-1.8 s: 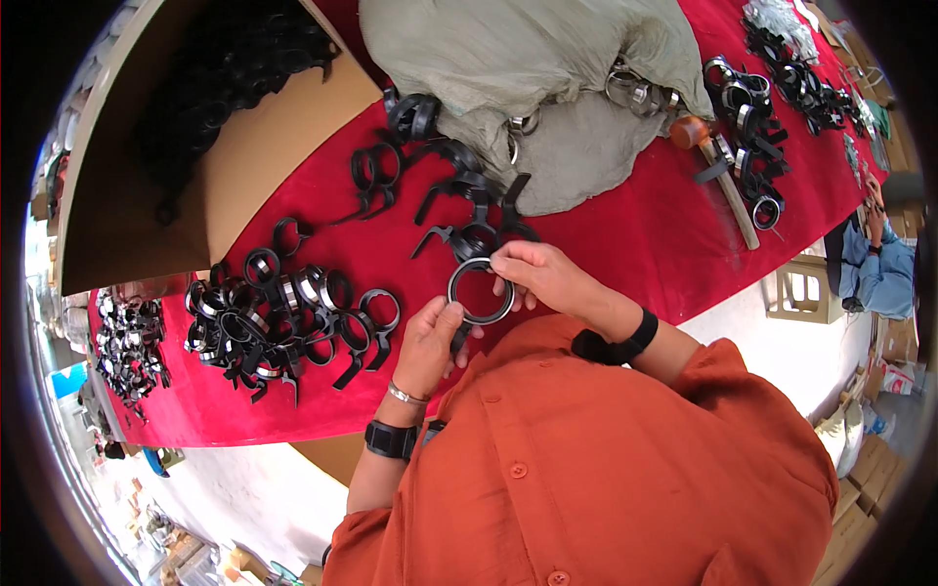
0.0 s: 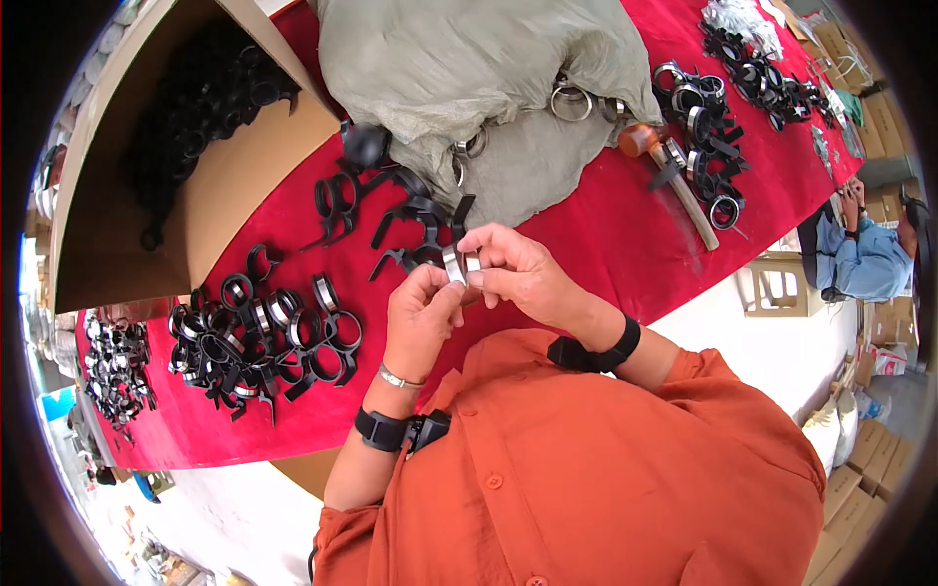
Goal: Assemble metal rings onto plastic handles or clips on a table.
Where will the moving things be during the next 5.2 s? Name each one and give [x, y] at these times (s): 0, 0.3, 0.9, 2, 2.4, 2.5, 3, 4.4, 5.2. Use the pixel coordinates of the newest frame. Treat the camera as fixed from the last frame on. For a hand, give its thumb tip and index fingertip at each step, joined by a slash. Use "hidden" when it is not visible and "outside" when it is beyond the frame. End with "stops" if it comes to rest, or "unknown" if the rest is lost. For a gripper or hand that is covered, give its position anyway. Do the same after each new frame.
shiny metal ring: [454, 265] [434, 276] [464, 295] [468, 292] [496, 317] [495, 303] [506, 248] [433, 263] [436, 281]
shiny metal ring: [472, 268] [547, 228] [561, 244] stops
black plastic loop handle: [425, 259] [425, 259] [425, 259] [425, 259] [425, 259] [425, 259] [437, 302] [428, 285] [432, 285]
black plastic loop handle: hidden hidden hidden [427, 268] [427, 268] [427, 268] [443, 309] [456, 307] [456, 307]
left hand: [456, 283]/[455, 290] [404, 294]/[412, 302] [418, 308]/[428, 297] [445, 314]/[448, 299] [492, 333]/[491, 319] [464, 296]/[463, 285] [413, 305]/[405, 287] [423, 318]/[423, 306] [450, 321]/[445, 308]
right hand: [477, 277]/[464, 255] [548, 236]/[538, 218] [507, 261]/[495, 272] [481, 259]/[475, 263] [507, 321]/[509, 317] [516, 310]/[519, 309] [523, 251]/[524, 255] [459, 280]/[467, 272] [456, 308]/[459, 298]

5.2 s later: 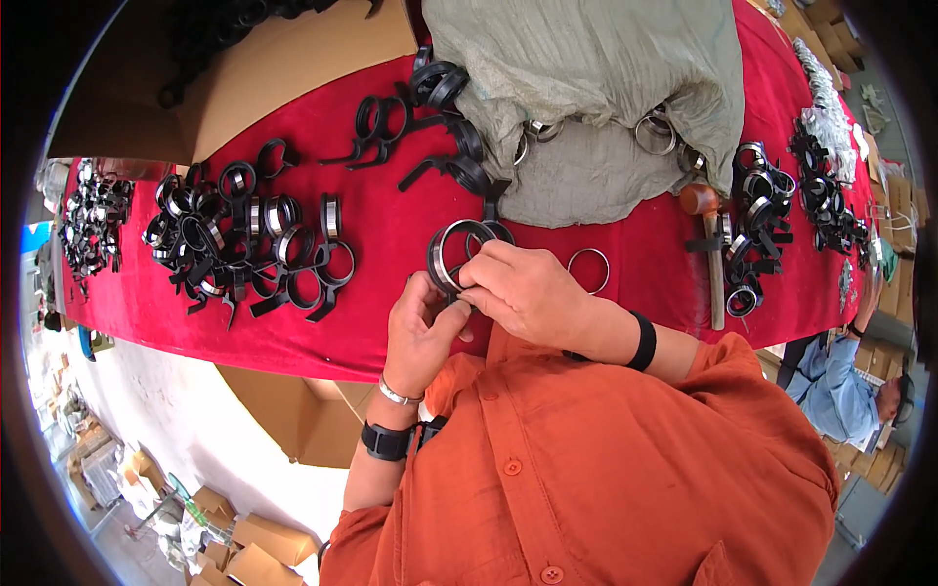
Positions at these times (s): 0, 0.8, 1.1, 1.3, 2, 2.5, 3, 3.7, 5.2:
shiny metal ring: [463, 258] [463, 282] [448, 280] [448, 270] [324, 179] stops
shiny metal ring: [589, 271] [589, 271] [589, 271] [589, 271] [588, 268] [517, 264] [512, 303] [520, 264] [479, 279]
black plastic loop handle: [459, 261] [461, 284] [445, 283] [447, 273] [324, 182] stops
black plastic loop handle: [466, 287] [466, 287] [466, 287] [466, 287] [466, 287] [466, 287] [466, 287] [430, 272] [474, 282]
left hand: [459, 302]/[458, 287] [421, 284]/[447, 302] [412, 286]/[436, 301] [405, 271]/[422, 287] [440, 294]/[440, 294] [473, 284]/[495, 270] [473, 310]/[489, 280] [434, 298]/[425, 280] [435, 285]/[459, 301]
right hand: [473, 295]/[481, 286] [480, 240]/[478, 261] [478, 269]/[459, 259] [481, 262]/[466, 258] [571, 288]/[572, 275] [558, 251]/[547, 253] [522, 280]/[511, 289] [530, 274]/[528, 270] [501, 231]/[498, 235]

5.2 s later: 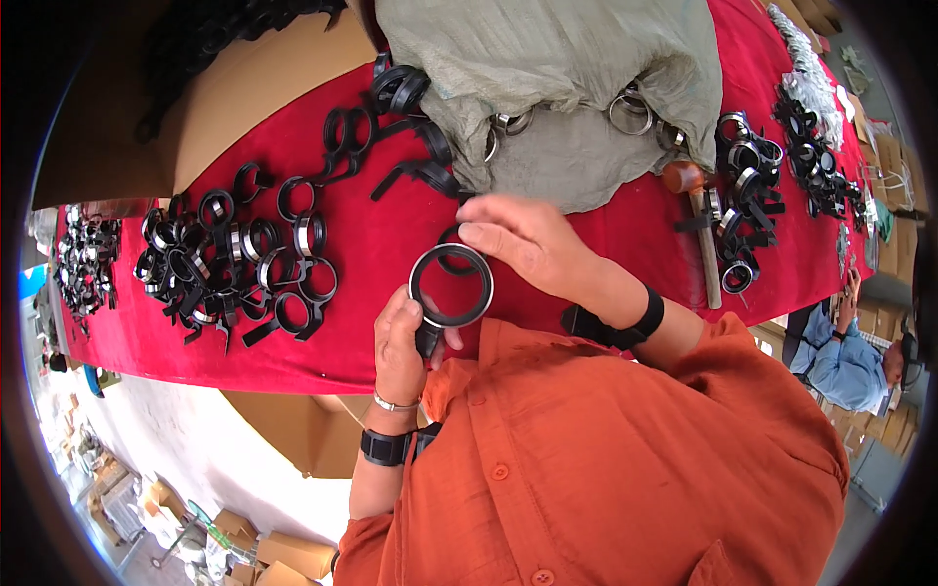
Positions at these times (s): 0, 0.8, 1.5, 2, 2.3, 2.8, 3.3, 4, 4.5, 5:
shiny metal ring: [451, 286] [470, 303] [430, 261] [447, 271] [446, 252] [536, 190] [444, 252] [441, 266] [441, 281] [444, 289]
black plastic loop handle: [450, 287] [472, 307] [433, 265] [450, 274] [436, 258] [306, 283] [431, 268] [435, 274] [445, 287] [448, 297]
left hand: [409, 295]/[437, 308] [429, 300]/[442, 324] [414, 291]/[430, 294] [445, 315]/[442, 297] [447, 305]/[427, 289] [357, 292]/[347, 293] [455, 315]/[444, 285] [462, 321]/[446, 292] [407, 290]/[439, 313] [401, 291]/[436, 326]
right hand: [469, 234]/[469, 237] [443, 261]/[468, 279] [461, 296]/[465, 289] [475, 306]/[485, 299] [450, 281]/[463, 273] [531, 206]/[535, 211] [446, 295]/[460, 282] [442, 306]/[458, 292] [467, 216]/[476, 237] [452, 244]/[465, 272]

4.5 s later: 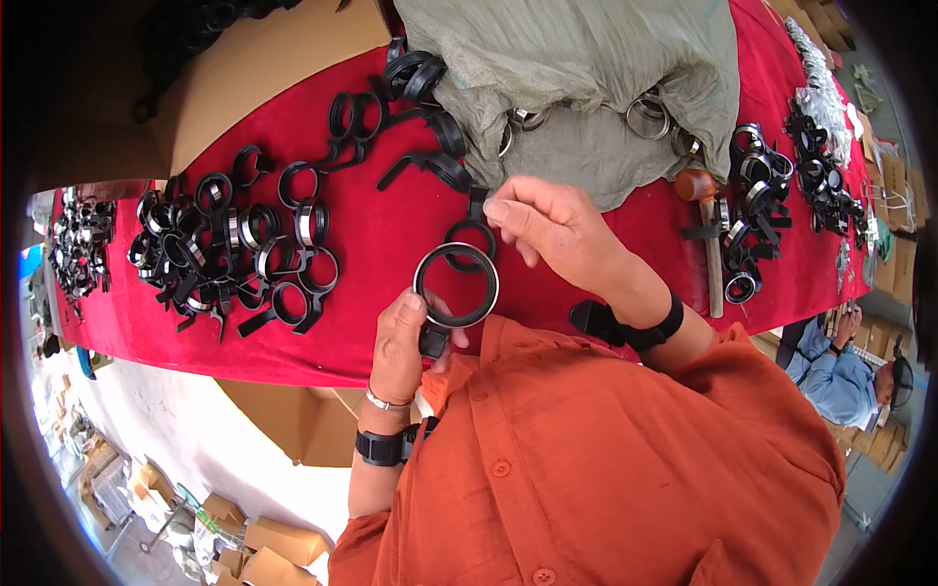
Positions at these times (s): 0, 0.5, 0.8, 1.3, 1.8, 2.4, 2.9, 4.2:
shiny metal ring: [456, 284] [458, 296] [447, 285] [415, 281] hidden hidden hidden hidden
black plastic loop handle: [454, 287] [457, 297] [446, 288] [413, 284] hidden hidden hidden hidden
shiny metal ring: [648, 117] [648, 117] [648, 117] [648, 117] [648, 117] [566, 179] [511, 248] [449, 280]
shiny metal ring: hidden hidden hidden hidden [646, 114] [565, 181] [510, 244] [576, 231]
left hand: [416, 290]/[447, 314] [409, 290]/[443, 327] [406, 288]/[437, 317] [381, 290]/[403, 306] [262, 286]/[238, 274] [410, 277]/[417, 262] [457, 239]/[476, 250] [384, 270]/[402, 284]
right hand: [486, 217]/[491, 238] [466, 244]/[476, 272] [467, 248]/[459, 270] [487, 259]/[472, 265] [627, 171]/[633, 157] [587, 189]/[581, 193] [528, 280]/[523, 286] [518, 258]/[490, 257]

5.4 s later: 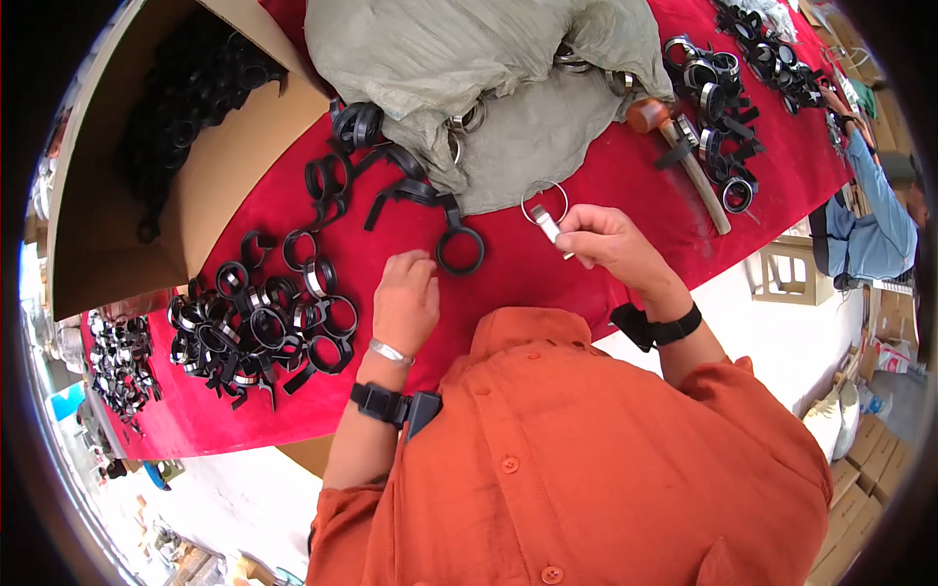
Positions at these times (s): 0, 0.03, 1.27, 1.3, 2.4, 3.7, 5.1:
black plastic loop handle: [460, 251] [460, 251] [463, 221] [463, 225] [448, 237] hidden hidden
shiny metal ring: [551, 230] [556, 229] [493, 205] [485, 209] [445, 230] hidden hidden
shiny metal ring: [544, 202] [544, 202] [544, 202] [544, 202] [544, 202] [547, 197] [490, 219]
black plastic loop handle: [413, 192] [413, 192] [413, 192] [413, 192] [413, 192] [413, 192] [434, 242]
left hand: [430, 276]/[432, 262] [436, 278]/[440, 259] [463, 263]/[466, 237] [462, 266]/[463, 238] [408, 241]/[430, 258] [349, 224]/[336, 202] [422, 273]/[414, 261]
right hand: [558, 245]/[560, 248] [569, 239]/[570, 243] [508, 250]/[512, 243] [500, 253]/[503, 246] [474, 212]/[465, 219] [550, 225]/[554, 217] [533, 223]/[521, 211]

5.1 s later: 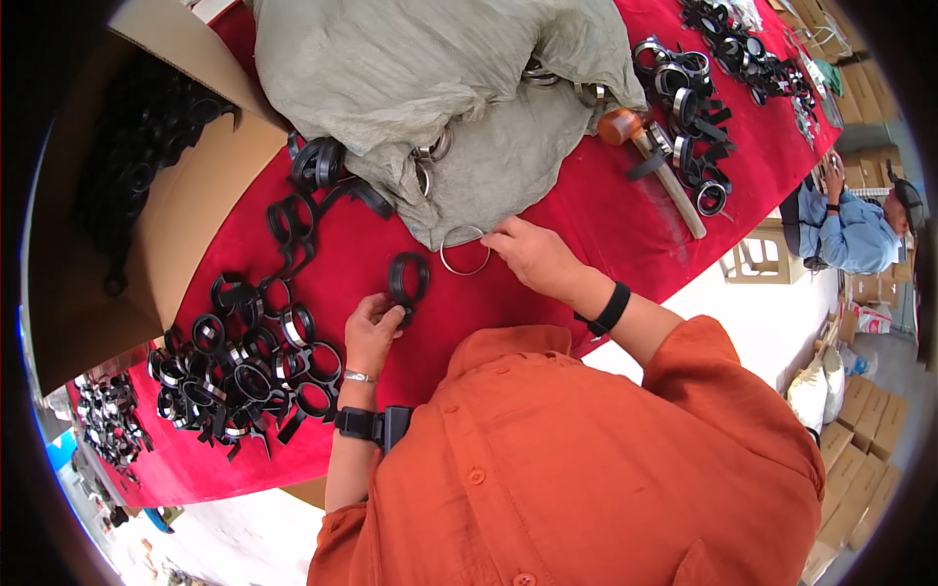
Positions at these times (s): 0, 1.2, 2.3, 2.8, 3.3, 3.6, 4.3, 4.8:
shiny metal ring: [465, 251] [490, 261] [396, 263] [396, 271] [398, 290] [412, 307] [349, 331] [349, 331]
black plastic loop handle: [409, 278] [381, 263] [393, 268] [392, 273] [396, 293] [411, 310] [348, 332] [348, 332]
shiny metal ring: hidden hidden hidden hidden hidden hidden [452, 159] [511, 221]
shiny metal ring: hidden hidden hidden hidden hidden hidden [461, 148] [492, 152]
left hand: [399, 309]/[389, 295] [373, 317]/[378, 287] [410, 316]/[404, 297] [401, 309]/[400, 305] [381, 306]/[403, 311] [389, 313]/[411, 326] [342, 320]/[325, 305] [324, 264]/[303, 247]
right hand: [508, 249]/[495, 238] [542, 289]/[526, 291] [431, 295]/[427, 288] [419, 305]/[422, 302] [425, 253]/[419, 261] [440, 287]/[431, 285] [438, 183]/[444, 176] [531, 218]/[530, 213]

